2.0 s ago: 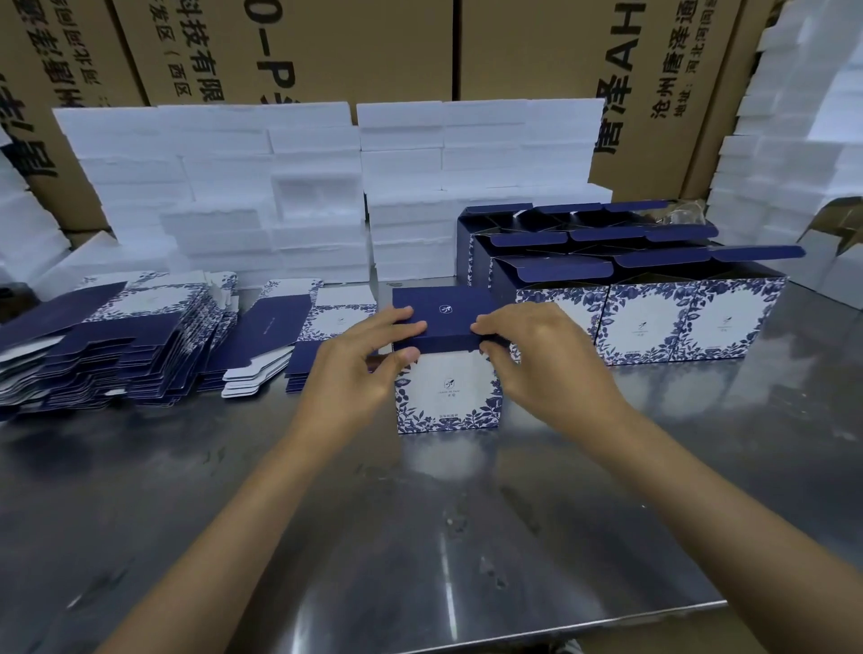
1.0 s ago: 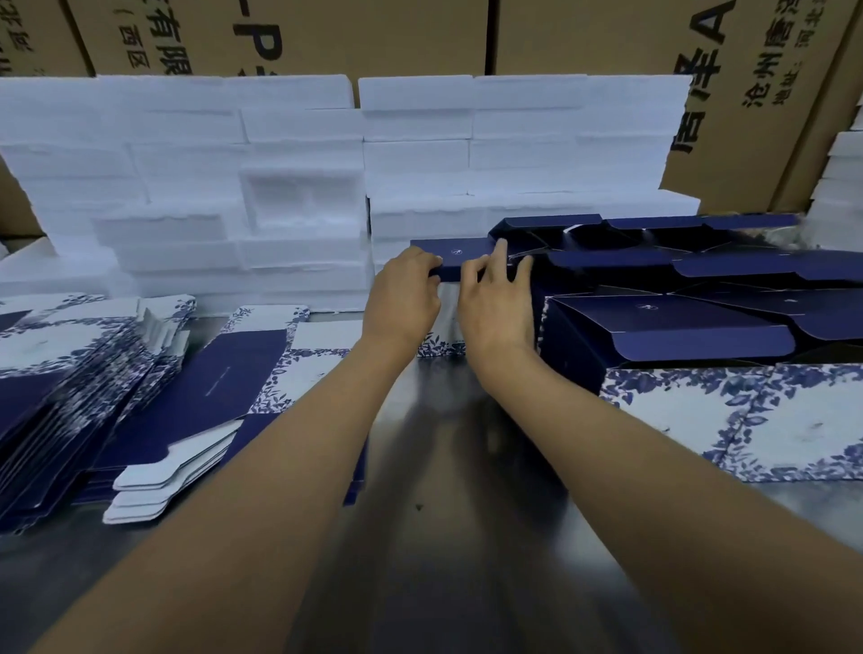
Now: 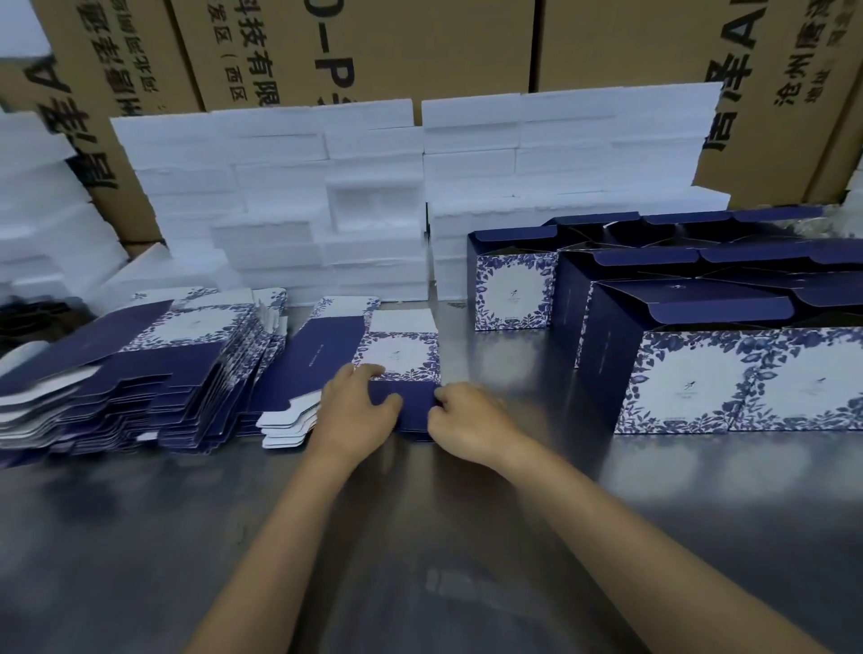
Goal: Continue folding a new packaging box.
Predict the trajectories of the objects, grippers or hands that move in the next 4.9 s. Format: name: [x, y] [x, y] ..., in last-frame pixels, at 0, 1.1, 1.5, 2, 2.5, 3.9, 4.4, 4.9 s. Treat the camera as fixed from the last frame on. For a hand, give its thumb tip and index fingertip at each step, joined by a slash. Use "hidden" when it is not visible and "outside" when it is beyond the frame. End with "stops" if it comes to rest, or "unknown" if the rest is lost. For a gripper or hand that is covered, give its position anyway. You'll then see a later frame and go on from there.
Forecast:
navy and white floral packaging box: [353, 361] [369, 332] [431, 311] [456, 356] [480, 381] [479, 415] [469, 359] [512, 356]
left hand: [394, 396]/[380, 368] [406, 369]/[412, 308] [324, 327]/[314, 309] [326, 313]/[408, 330] [476, 355]/[373, 336] [365, 334]/[378, 339] [359, 339]/[387, 358] [497, 460]/[482, 344]
right hand: [443, 414]/[446, 425] [458, 365]/[444, 353] [527, 366]/[511, 353] [573, 415]/[542, 363] [597, 351]/[554, 373] [570, 378]/[544, 378] [571, 388]/[547, 363] [621, 365]/[608, 364]

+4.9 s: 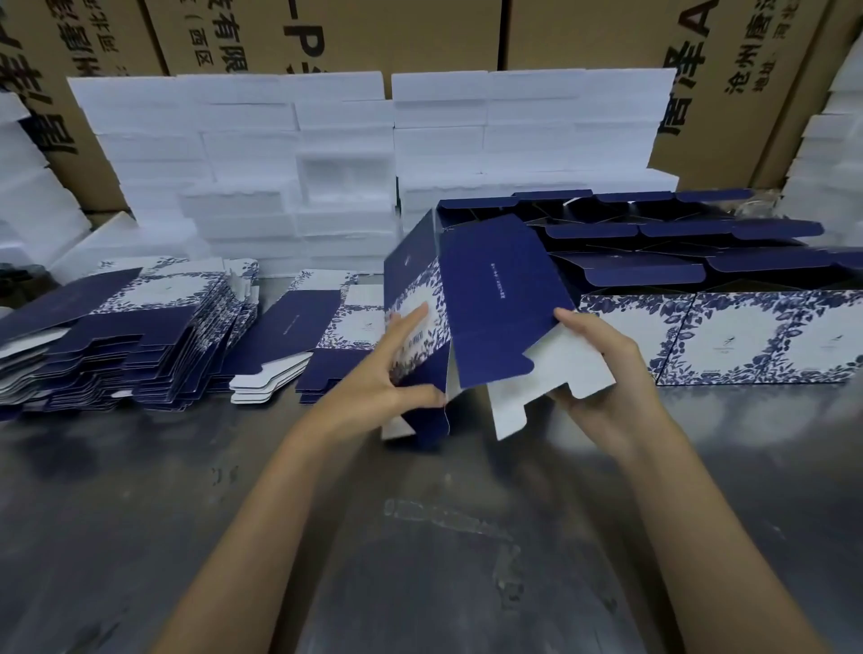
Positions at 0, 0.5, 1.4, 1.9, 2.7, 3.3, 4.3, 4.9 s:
navy and white floral packaging box: [465, 317] [448, 330] [425, 340] [421, 343] [425, 344] [457, 346] [467, 346] [452, 333]
left hand: [448, 405]/[438, 306] [442, 332]/[425, 295] [411, 358]/[415, 311] [413, 357]/[417, 311] [424, 362]/[424, 312] [466, 412]/[434, 281] [459, 339]/[463, 323] [406, 319]/[413, 295]
right hand: [554, 321]/[543, 319] [473, 375]/[480, 301] [460, 405]/[491, 419] [467, 389]/[504, 409] [473, 352]/[502, 363] [476, 358]/[477, 320] [477, 342]/[479, 327] [489, 340]/[515, 307]

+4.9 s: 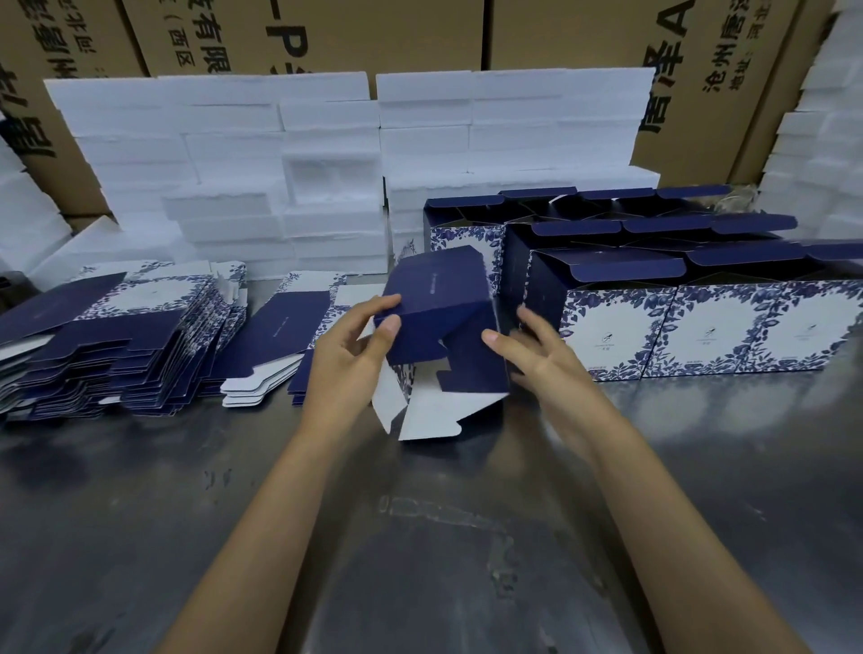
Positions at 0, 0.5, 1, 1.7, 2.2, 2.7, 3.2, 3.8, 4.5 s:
navy and white floral packaging box: [442, 330] [432, 304] [455, 327] [458, 340] [454, 348] [459, 350] [459, 351] [463, 342] [460, 339]
left hand: [396, 318]/[403, 294] [404, 371]/[392, 339] [458, 391]/[467, 428] [445, 343]/[436, 303] [443, 345]/[447, 315] [453, 340]/[454, 328] [436, 342]/[441, 325] [476, 385]/[450, 352] [463, 375]/[429, 306]
right hand: [479, 337]/[503, 304] [503, 304]/[480, 282] [485, 338]/[480, 299] [469, 352]/[471, 309] [474, 364]/[465, 317] [461, 344]/[467, 331] [476, 346]/[474, 325] [495, 345]/[490, 308] [469, 398]/[477, 323]

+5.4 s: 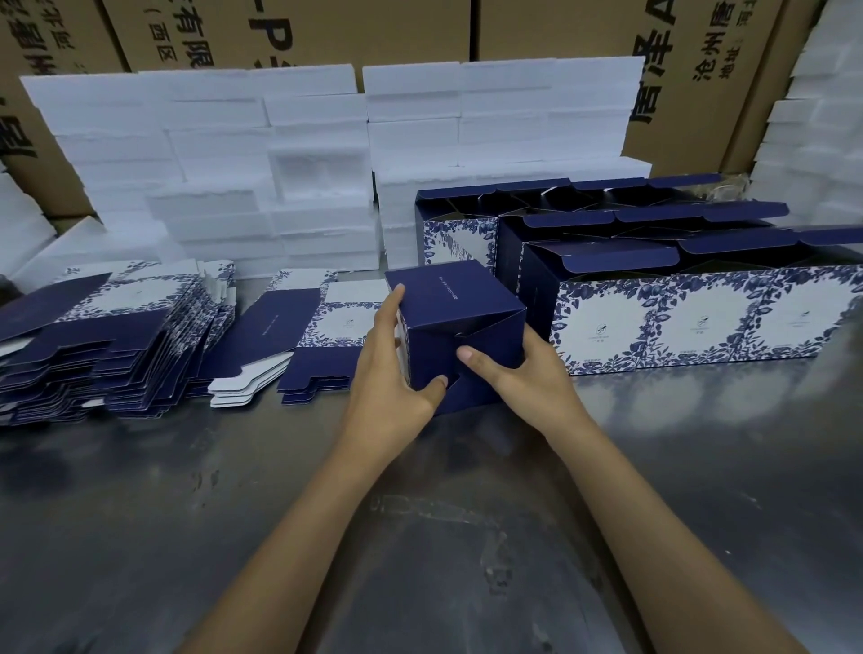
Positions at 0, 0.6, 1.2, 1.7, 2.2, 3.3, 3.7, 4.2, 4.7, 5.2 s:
navy and white floral packaging box: [454, 334] [449, 291] [449, 351] [480, 371] [481, 373] [470, 377] [476, 382] [483, 386] [486, 397] [482, 401]
left hand: [450, 377]/[403, 284] [446, 330]/[350, 272] [359, 278]/[394, 281] [431, 343]/[432, 304] [429, 316]/[414, 316] [415, 312]/[415, 307] [416, 324]/[423, 314] [422, 322]/[407, 307] [401, 313]/[419, 299] [446, 291]/[458, 306]
right hand: [461, 348]/[479, 321] [518, 331]/[500, 310] [498, 309]/[507, 267] [512, 351]/[518, 281] [520, 353]/[509, 289] [507, 325]/[539, 374] [516, 325]/[565, 342] [510, 303]/[542, 330] [537, 310]/[508, 296] [463, 292]/[466, 303]

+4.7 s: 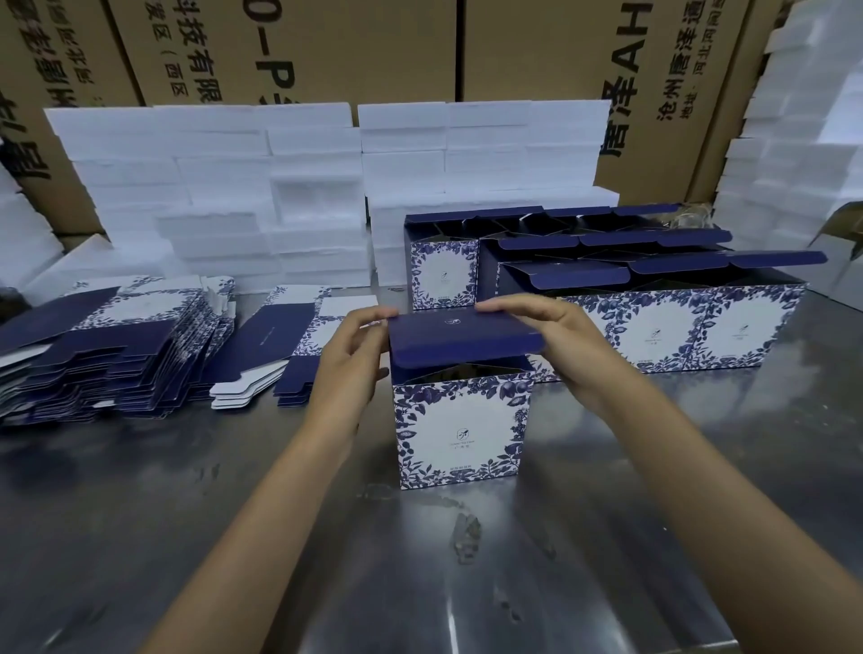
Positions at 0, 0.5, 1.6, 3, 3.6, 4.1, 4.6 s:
navy and white floral packaging box: [460, 396] [458, 401] [467, 411] [464, 386] [450, 312] [449, 287] [452, 278]
left hand: [386, 322]/[401, 310] [425, 304]/[436, 317] [410, 283]/[410, 283] [424, 365]/[434, 329] [424, 295]/[433, 275] [430, 273]/[439, 258] [374, 330]/[361, 279]
right hand: [505, 321]/[479, 308] [440, 305]/[443, 314] [470, 278]/[470, 284] [496, 357]/[477, 332] [480, 328]/[469, 265] [468, 299]/[466, 250] [421, 357]/[441, 309]

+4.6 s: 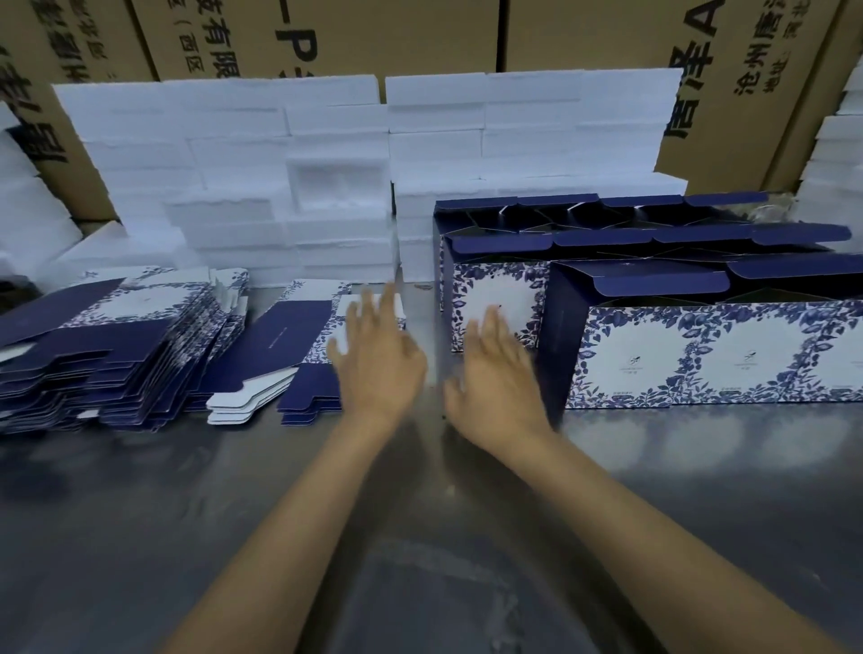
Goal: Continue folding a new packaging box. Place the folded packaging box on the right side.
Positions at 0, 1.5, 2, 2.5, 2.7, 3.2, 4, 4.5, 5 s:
navy and white floral packaging box: [307, 347] [376, 288] [435, 311] [416, 335] [430, 336] [452, 350] [429, 367] [439, 361] [414, 365]
left hand: [396, 337]/[383, 277] [284, 326]/[264, 287] [320, 302]/[367, 300] [419, 351]/[327, 283] [419, 360]/[304, 272] [364, 340]/[373, 325] [312, 308]/[336, 322] [406, 413]/[402, 317] [400, 386]/[400, 309]
right hand: [450, 371]/[476, 315] [461, 326]/[463, 295] [528, 350]/[523, 312] [568, 328]/[477, 344] [505, 364]/[496, 347] [535, 360]/[524, 337] [526, 366]/[502, 348] [543, 348]/[497, 343] [444, 412]/[447, 335]

